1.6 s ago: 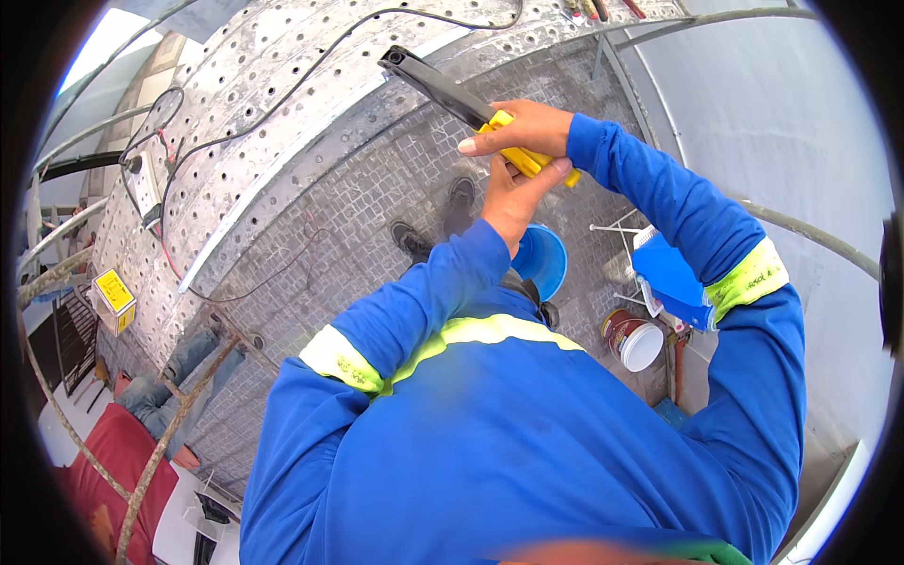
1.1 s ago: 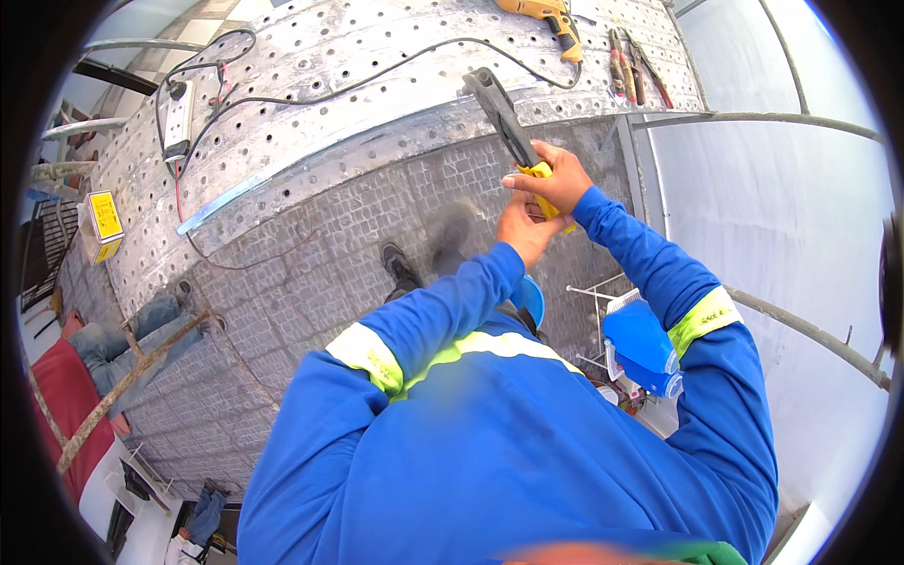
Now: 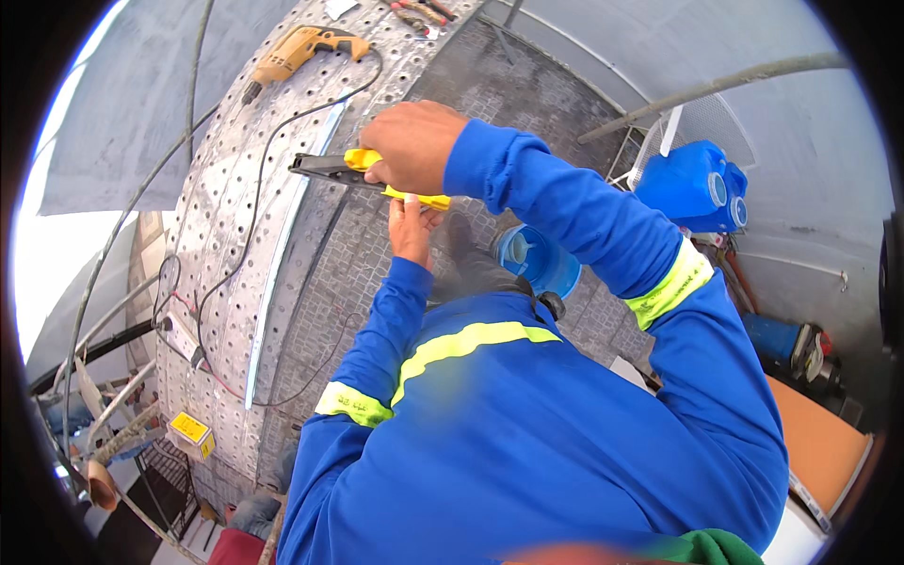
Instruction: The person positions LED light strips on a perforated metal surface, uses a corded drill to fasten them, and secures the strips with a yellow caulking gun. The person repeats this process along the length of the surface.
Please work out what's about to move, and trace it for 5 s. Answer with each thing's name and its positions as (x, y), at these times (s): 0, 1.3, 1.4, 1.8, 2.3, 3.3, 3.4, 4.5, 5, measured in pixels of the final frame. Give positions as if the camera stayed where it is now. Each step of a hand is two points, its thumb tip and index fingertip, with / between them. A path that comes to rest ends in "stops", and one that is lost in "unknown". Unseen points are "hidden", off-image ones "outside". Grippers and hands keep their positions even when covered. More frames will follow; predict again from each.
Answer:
hand riveter with yellow handles: (364, 175) (375, 164) (372, 166) (342, 116) (287, 118) stops
long shiny metal strip: (282, 243) (282, 243) (282, 243) (299, 271) (304, 245) hidden hidden hidden (291, 286)
blue plastic bucket: (540, 261) (540, 261) (540, 261) (540, 261) (540, 261) (546, 260) (546, 259) (646, 262) (646, 262)
left hand: (408, 193)/(416, 189) (475, 186)/(437, 181) (455, 189)/(421, 185) (328, 237)/(297, 218) (315, 248)/(287, 227) (515, 405)/(489, 397) (521, 407)/(495, 399) (535, 363)/(505, 360) (337, 268)/(306, 261)
right hand: (370, 177)/(380, 157) (398, 195)/(416, 185) (390, 190)/(407, 182) (359, 150)/(378, 115) (408, 119)/(402, 96) (556, 254)/(560, 244) (557, 252)/(557, 244) (603, 411)/(600, 411) (621, 309)/(620, 309)

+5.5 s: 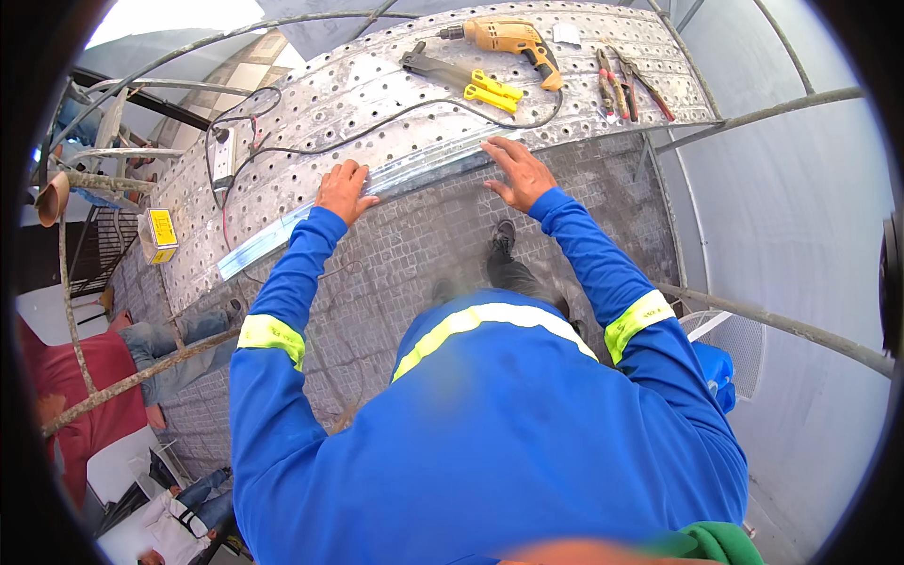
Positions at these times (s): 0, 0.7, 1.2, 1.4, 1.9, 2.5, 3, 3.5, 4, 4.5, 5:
long shiny metal strip: (360, 186) (361, 191) (346, 206) (346, 209) (341, 203) (349, 204) (351, 206) (367, 203) stops
red-handled pliers: (610, 85) (610, 85) (610, 85) (610, 85) (610, 85) (610, 85) (610, 85) (610, 85) (608, 82) (554, 72) (438, 135)
left hand: (371, 201)/(365, 170) (354, 210)/(353, 190) (381, 202)/(385, 176) (388, 202)/(386, 179) (408, 184)/(396, 165) (428, 179)/(409, 174) (426, 191)/(410, 178) (375, 228)/(358, 195) (368, 214)/(351, 185) (379, 213)/(357, 191) (379, 210)/(359, 188)
right hand: (489, 184)/(487, 149) (503, 152)/(484, 122) (457, 174)/(434, 154) (456, 171)/(437, 158) (444, 169)/(438, 155) (446, 171)/(450, 155) (464, 179)/(446, 148) (472, 178)/(449, 147) (596, 101)/(615, 81) (572, 96)/(565, 81) (471, 151)/(443, 134)

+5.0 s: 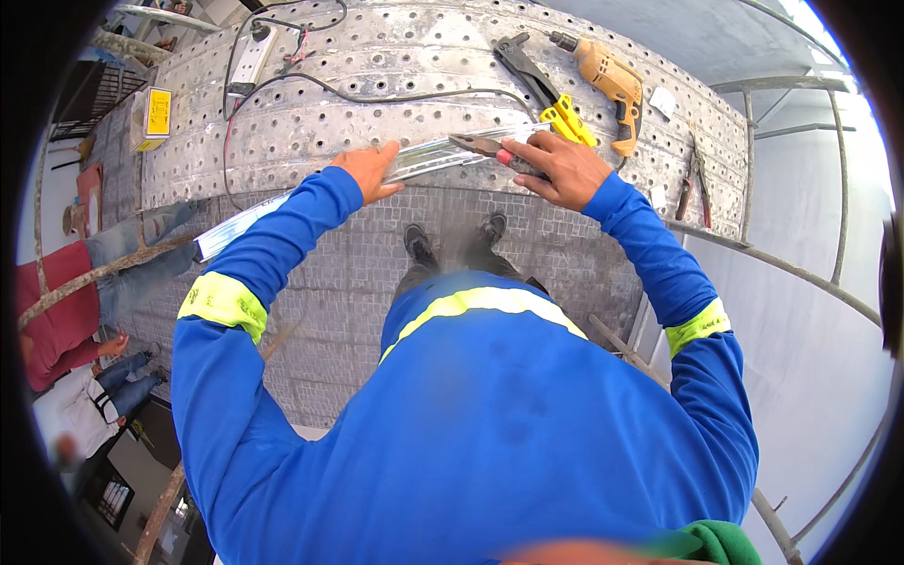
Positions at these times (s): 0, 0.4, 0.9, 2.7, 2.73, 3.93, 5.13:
long shiny metal strip: (388, 168) (394, 165) (402, 150) (422, 169) (423, 170) (378, 157) (391, 153)
red-handled pliers: (501, 154) (508, 164) (663, 164) (660, 204) stops
orange corded drill: (609, 76) (609, 76) (609, 76) (616, 64) (618, 64) (595, 157) (567, 147)
left hand: (398, 185)/(387, 152) (398, 188)/(389, 153) (395, 166)/(411, 138) (476, 185)/(437, 173) (471, 187)/(431, 175) (484, 173)/(442, 149) (482, 170)/(455, 147)
right hand: (523, 181)/(504, 148) (522, 188)/(508, 156) (654, 173)/(675, 159) (641, 92)/(647, 84) (644, 94)/(650, 85) (639, 216)/(619, 136) (608, 205)/(577, 116)

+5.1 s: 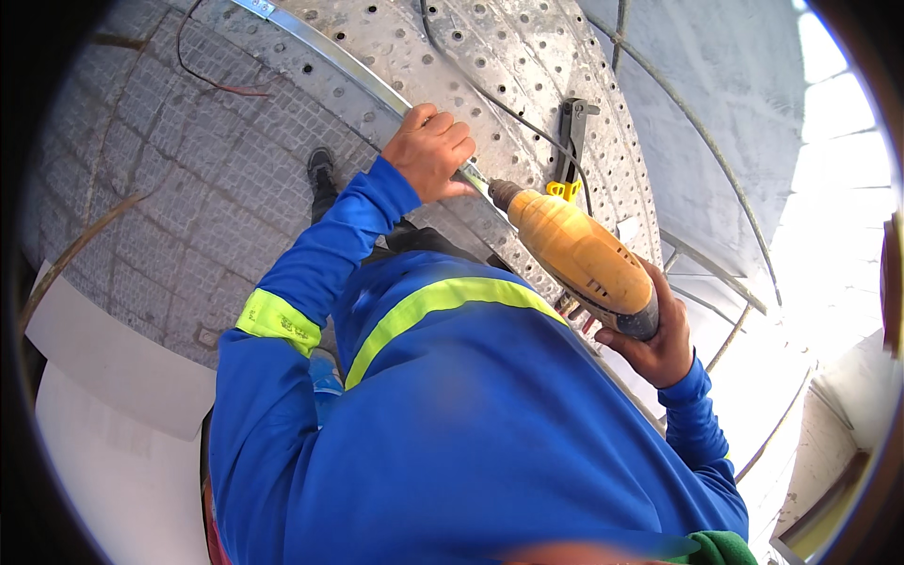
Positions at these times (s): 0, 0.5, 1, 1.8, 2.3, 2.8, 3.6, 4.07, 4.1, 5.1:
orange corded drill: (582, 257) (579, 264) (572, 266) (575, 260) (569, 262) (561, 269) stops
left hand: (464, 190)/(463, 152) (455, 182)/(454, 146) (453, 178)/(457, 146) (447, 162)/(452, 147) (444, 162)/(452, 148) (448, 166)/(454, 151) (451, 172)/(454, 151) (449, 172)/(452, 151) (449, 172)/(452, 152) (450, 151)/(450, 155)

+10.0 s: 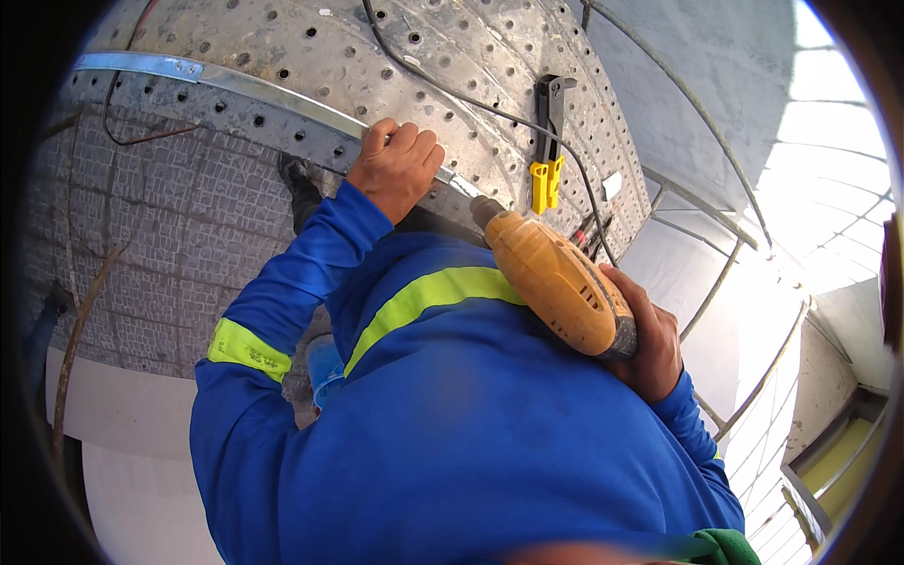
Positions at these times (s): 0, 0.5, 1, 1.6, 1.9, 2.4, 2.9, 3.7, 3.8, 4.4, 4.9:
orange corded drill: (559, 282) (560, 283) (558, 282) (560, 279) (560, 280) (559, 280) (529, 262) (636, 154) (616, 151) (588, 139) (615, 168)
left hand: (425, 165)/(425, 163) (424, 168)/(425, 166) (423, 171)/(423, 164) (425, 181)/(425, 160) (424, 179)/(423, 161) (423, 178)/(423, 161) (423, 172)/(424, 163) (420, 178)/(409, 146) (424, 179)/(407, 143) (408, 176)/(387, 141) (418, 174)/(393, 138)
right hand: (584, 331)/(604, 269) (585, 331)/(603, 267) (587, 329)/(603, 264) (588, 328)/(605, 262) (587, 328)/(604, 262) (590, 326)/(602, 259) (572, 313)/(575, 244) (641, 194)/(620, 176) (622, 184)/(600, 166) (584, 166)/(568, 155) (540, 191)/(575, 172)

